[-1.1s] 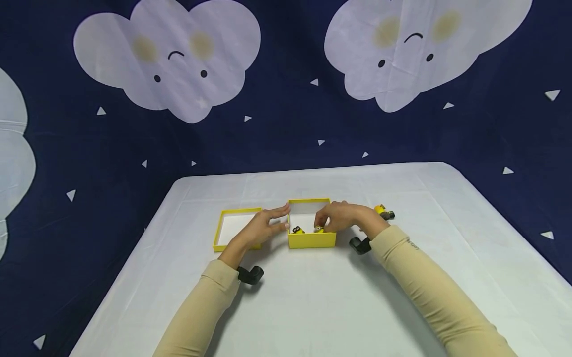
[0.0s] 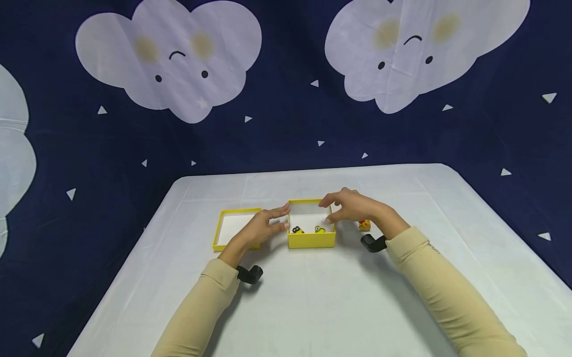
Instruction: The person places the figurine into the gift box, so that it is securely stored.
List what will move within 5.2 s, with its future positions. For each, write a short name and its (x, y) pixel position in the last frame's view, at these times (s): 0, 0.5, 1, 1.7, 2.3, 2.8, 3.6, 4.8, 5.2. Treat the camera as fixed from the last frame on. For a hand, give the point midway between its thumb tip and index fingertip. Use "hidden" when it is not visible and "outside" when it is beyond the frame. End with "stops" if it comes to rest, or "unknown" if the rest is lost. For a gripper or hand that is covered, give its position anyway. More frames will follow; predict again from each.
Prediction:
Winnie the Pooh figurine: (365, 225) (365, 225) (365, 225) (365, 225) (363, 221) (364, 221) (365, 221) (354, 209) (345, 206)
right hand: (324, 215) (333, 206) (346, 206) (357, 214) (360, 220) (362, 221) (365, 222) (355, 209) (345, 206)

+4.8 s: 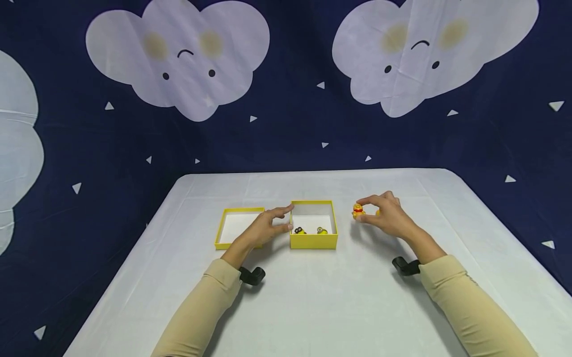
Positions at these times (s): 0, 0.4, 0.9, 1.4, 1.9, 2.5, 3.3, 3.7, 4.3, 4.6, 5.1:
Winnie the Pooh figurine: (357, 211) (349, 209) (335, 206) (326, 205) (315, 206) (308, 210) (304, 216) (302, 216) (301, 218) stops
right hand: (357, 211) (348, 208) (334, 205) (324, 204) (314, 206) (307, 209) (301, 216) stops

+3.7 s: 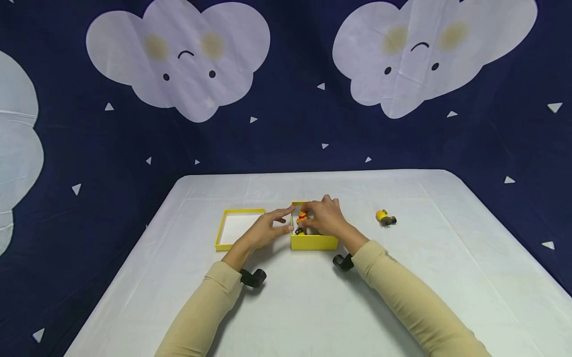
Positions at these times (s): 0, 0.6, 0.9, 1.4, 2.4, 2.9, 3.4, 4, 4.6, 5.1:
right hand: (300, 219) (299, 221) (299, 221) (300, 221) (306, 224) (304, 221) (303, 222) (303, 221) (307, 217) (316, 208)

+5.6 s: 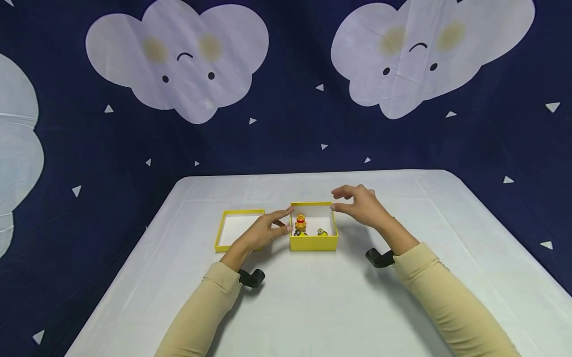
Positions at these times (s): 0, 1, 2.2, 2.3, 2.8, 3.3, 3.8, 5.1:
right hand: (333, 201) (368, 199) (386, 212) (387, 213) (386, 216) (381, 216) (377, 216) (375, 210)

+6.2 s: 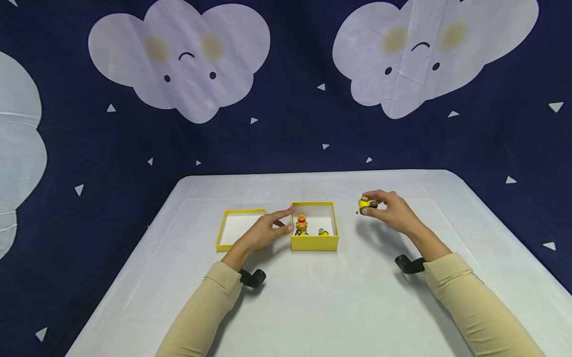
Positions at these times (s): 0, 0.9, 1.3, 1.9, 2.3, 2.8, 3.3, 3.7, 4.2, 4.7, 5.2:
yellow minion figurine with dark gear: (366, 204) (340, 205) (331, 207) (324, 210) (323, 215) (323, 218) (322, 220) stops
right hand: (363, 203) (337, 203) (328, 206) (322, 208) (321, 211) (320, 215) (320, 218) (320, 220) (320, 222) (320, 220) (320, 216)

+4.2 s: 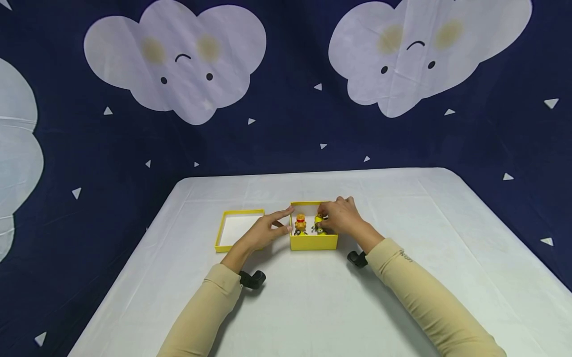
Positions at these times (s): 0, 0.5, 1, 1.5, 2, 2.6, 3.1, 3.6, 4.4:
left hand: (293, 218) (293, 218) (293, 218) (292, 215) (278, 212) (252, 216) (236, 218) (223, 224) (220, 233)
right hand: (319, 221) (319, 219) (319, 215) (319, 210) (309, 209) (282, 215) (262, 218) (254, 226) (255, 235)

